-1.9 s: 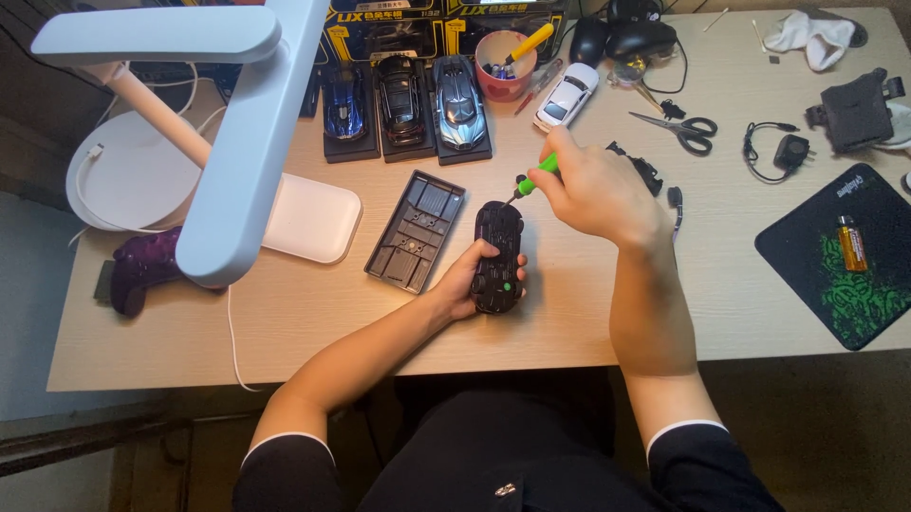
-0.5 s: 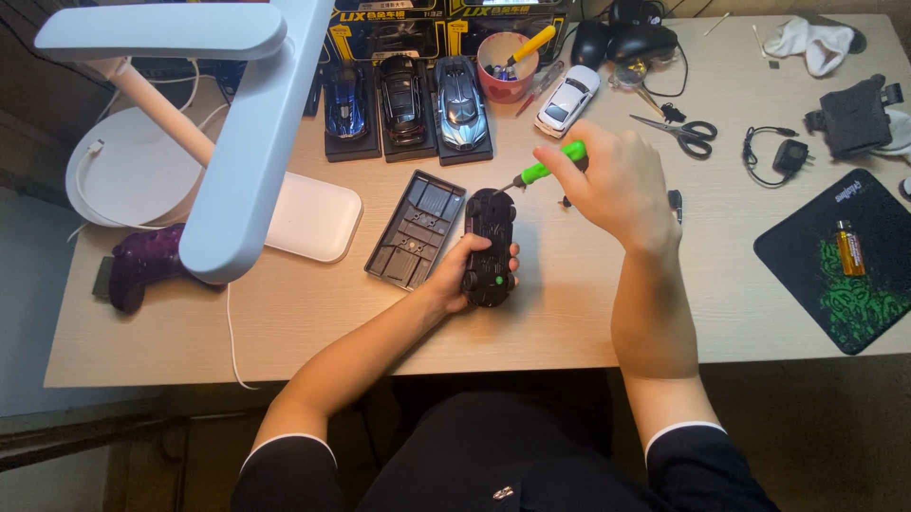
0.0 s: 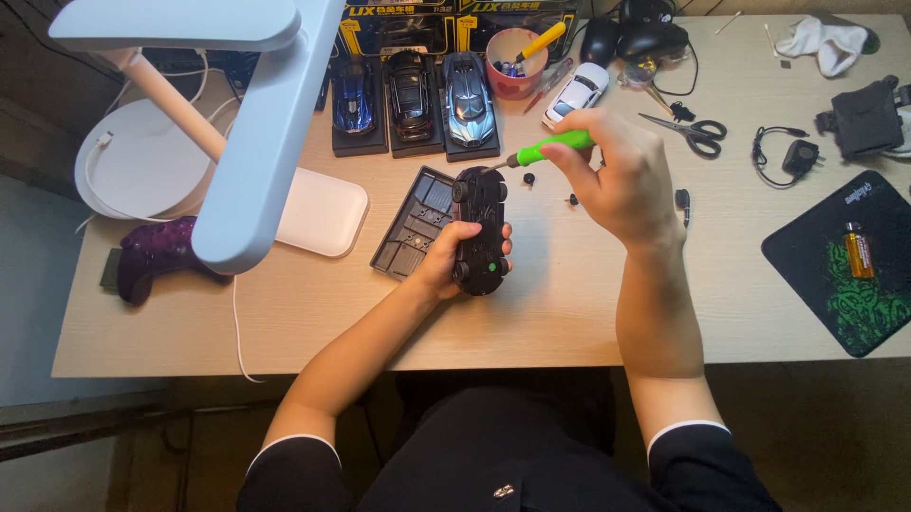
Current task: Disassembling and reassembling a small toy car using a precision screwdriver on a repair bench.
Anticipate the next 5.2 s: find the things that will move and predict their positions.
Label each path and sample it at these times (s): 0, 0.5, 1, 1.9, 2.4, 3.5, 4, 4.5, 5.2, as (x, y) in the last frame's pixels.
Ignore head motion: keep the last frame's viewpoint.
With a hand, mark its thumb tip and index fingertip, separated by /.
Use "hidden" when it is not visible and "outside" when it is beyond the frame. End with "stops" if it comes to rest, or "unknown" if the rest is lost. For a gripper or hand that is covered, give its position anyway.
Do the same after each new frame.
black toy car: (480, 232) (457, 211) (427, 193) (424, 193) (421, 191) (421, 190) (431, 199) (492, 239) (490, 237)
green-handled screwdriver: (539, 152) (554, 166) (499, 211) (495, 211) (492, 225) (488, 234) (478, 233) (520, 271) (501, 275)
left hand: (483, 218)/(514, 222) (443, 192)/(483, 197) (403, 170)/(444, 172) (399, 168)/(439, 167) (403, 169)/(434, 171) (410, 173)/(436, 170) (409, 175)/(450, 176) (474, 213)/(515, 226) (472, 215)/(511, 223)
right hand: (546, 137)/(557, 132) (568, 155)/(577, 145) (506, 196)/(509, 190) (502, 203)/(508, 191) (498, 225)/(512, 213) (491, 229)/(516, 221) (477, 228)/(477, 225) (501, 274)/(545, 272) (498, 273)/(502, 259)

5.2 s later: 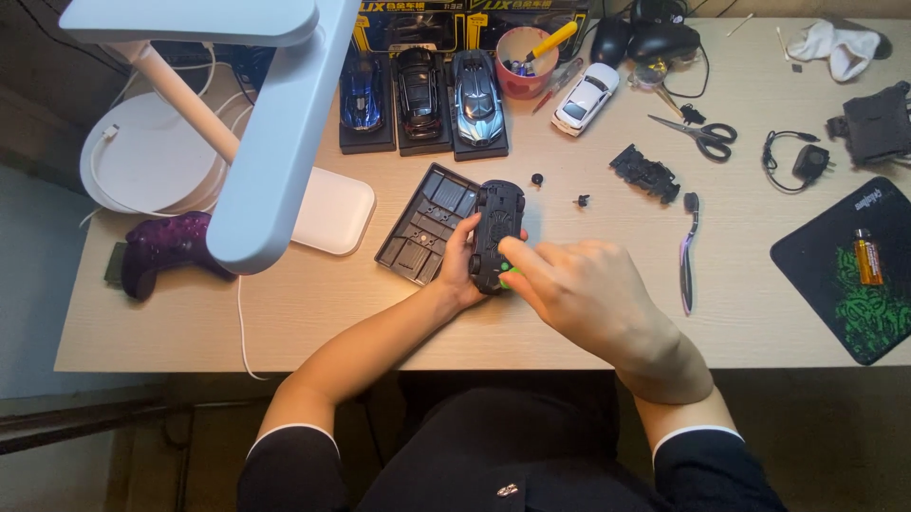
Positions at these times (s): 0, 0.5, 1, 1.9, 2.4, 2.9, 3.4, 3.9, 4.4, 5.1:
black toy car: (497, 236) (496, 234) (496, 235) (497, 236) (498, 236) (497, 236) (513, 225) (510, 217) stops
green-handled screwdriver: (511, 276) (521, 278) (514, 287) (511, 283) (515, 287) (533, 285) (545, 268) (525, 261) (523, 254) (509, 262)
left hand: (479, 214)/(518, 223) (481, 212)/(517, 221) (482, 212)/(520, 220) (482, 212)/(519, 223) (481, 211)/(520, 223) (482, 213)/(518, 224) (494, 211)/(508, 218) (513, 251)/(513, 213) (506, 258)/(510, 221) (503, 255)/(506, 224)
right hand: (507, 273)/(512, 260) (521, 282)/(545, 280) (525, 294)/(522, 286) (512, 289)/(522, 277) (516, 293)/(523, 281) (535, 291)/(537, 277) (555, 276)/(545, 260) (524, 269)/(545, 258) (520, 261)/(546, 256) (519, 269)/(528, 266)

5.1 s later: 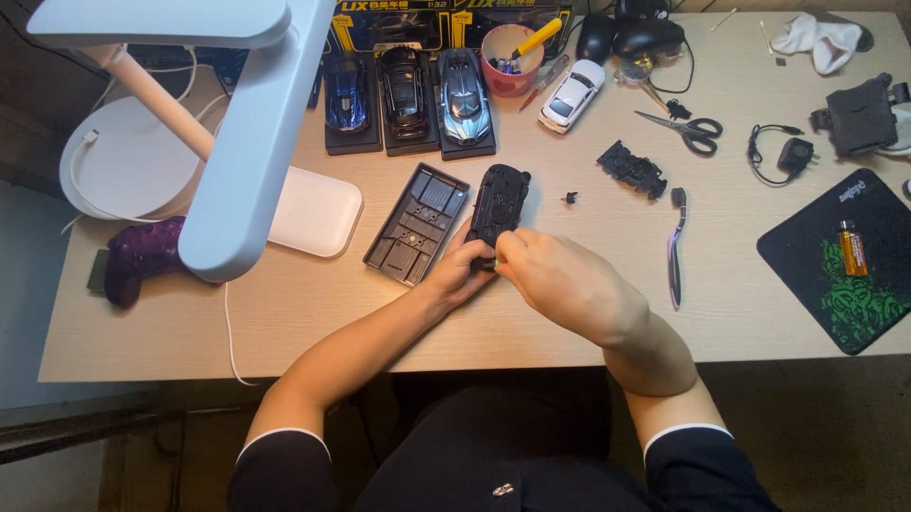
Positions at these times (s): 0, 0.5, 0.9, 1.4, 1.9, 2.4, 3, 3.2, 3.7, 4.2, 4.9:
green-handled screwdriver: (498, 263) (493, 259) (495, 262) (497, 266) (509, 259) (508, 249) (504, 243) (501, 248) (504, 250) (503, 248) (549, 189)
left hand: (493, 256)/(496, 224) (491, 259)/(493, 223) (498, 261)/(498, 221) (503, 257)/(506, 217) (495, 253)/(496, 221) (495, 252)/(497, 221) (495, 246)/(494, 215) (496, 250)/(495, 216) (493, 249)/(493, 218) (494, 252)/(494, 222) (499, 256)/(496, 203)
right hand: (509, 269)/(517, 266) (492, 264)/(491, 252) (485, 275)/(473, 273) (511, 271)/(511, 266) (516, 266)/(531, 261) (502, 255)/(526, 245) (484, 246)/(528, 244) (503, 244)/(522, 237) (512, 255)/(525, 245) (504, 252)/(526, 245) (562, 190)/(565, 187)

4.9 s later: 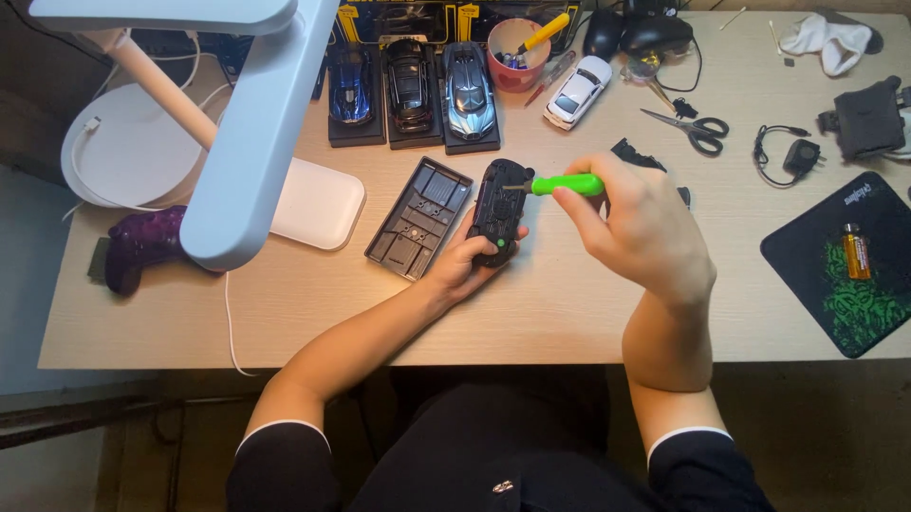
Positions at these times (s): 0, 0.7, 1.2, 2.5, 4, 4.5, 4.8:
green-handled screwdriver: (552, 185) (529, 188) (534, 193) (529, 186) stops
right hand: (565, 186)/(568, 183) (543, 189)/(537, 184) (540, 195)/(551, 191) (524, 174)/(563, 169) (519, 180)/(562, 173) (524, 179)/(554, 168) (530, 182)/(557, 172)

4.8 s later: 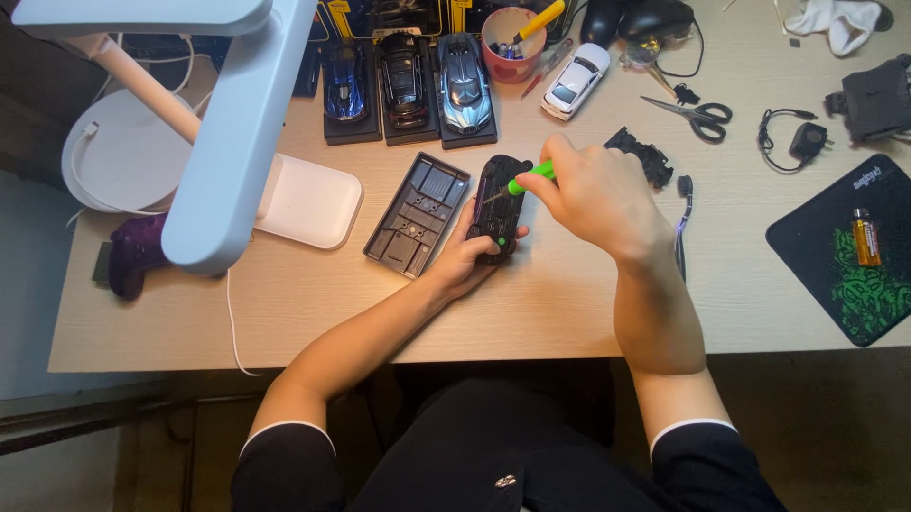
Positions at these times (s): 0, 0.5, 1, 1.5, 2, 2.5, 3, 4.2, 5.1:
green-handled screwdriver: (525, 181) (521, 183) (516, 185) (517, 178) (549, 177) (538, 177) (537, 179) (540, 176) (545, 177)
left hand: (499, 254)/(492, 190) (498, 254)/(492, 191) (500, 252)/(493, 191) (500, 254)/(494, 192) (489, 239)/(482, 187) stops
right hand: (527, 176)/(554, 165) (520, 182)/(548, 167) (516, 194)/(530, 177) (496, 179)/(536, 171) (557, 169)/(566, 163) (542, 169)/(550, 165) (543, 171)/(551, 168) (542, 170)/(563, 150) (549, 181)/(566, 153)

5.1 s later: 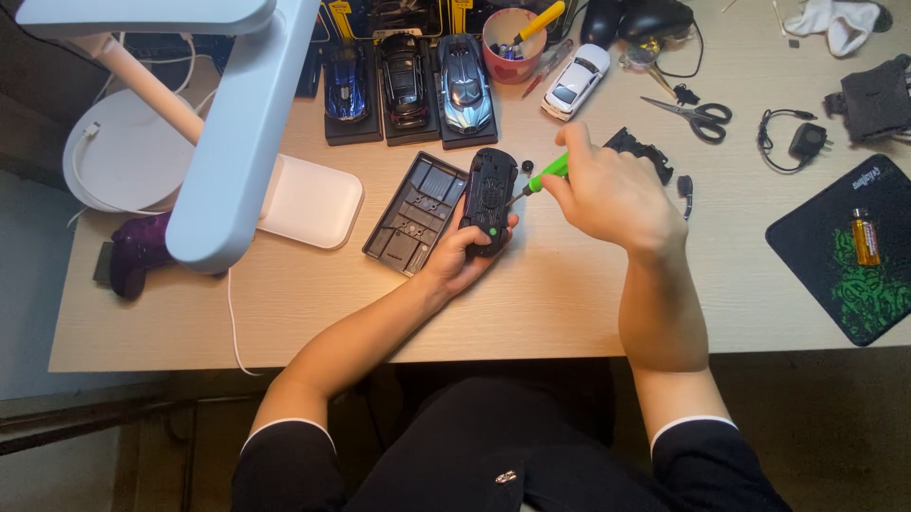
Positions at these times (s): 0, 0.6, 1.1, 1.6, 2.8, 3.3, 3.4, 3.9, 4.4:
green-handled screwdriver: (545, 176) (549, 178) (545, 182) (542, 184) hidden hidden hidden outside (718, 119)
left hand: (493, 242)/(482, 182) (493, 243)/(481, 183) (492, 242)/(483, 183) (492, 242)/(482, 184) (491, 242)/(493, 181) (496, 244)/(489, 183) (495, 243)/(489, 184) (494, 244)/(498, 188) (494, 242)/(501, 182)
right hand: (550, 180)/(566, 153) (554, 175)/(573, 151) (550, 176)/(576, 169) (543, 179)/(568, 171) unknown

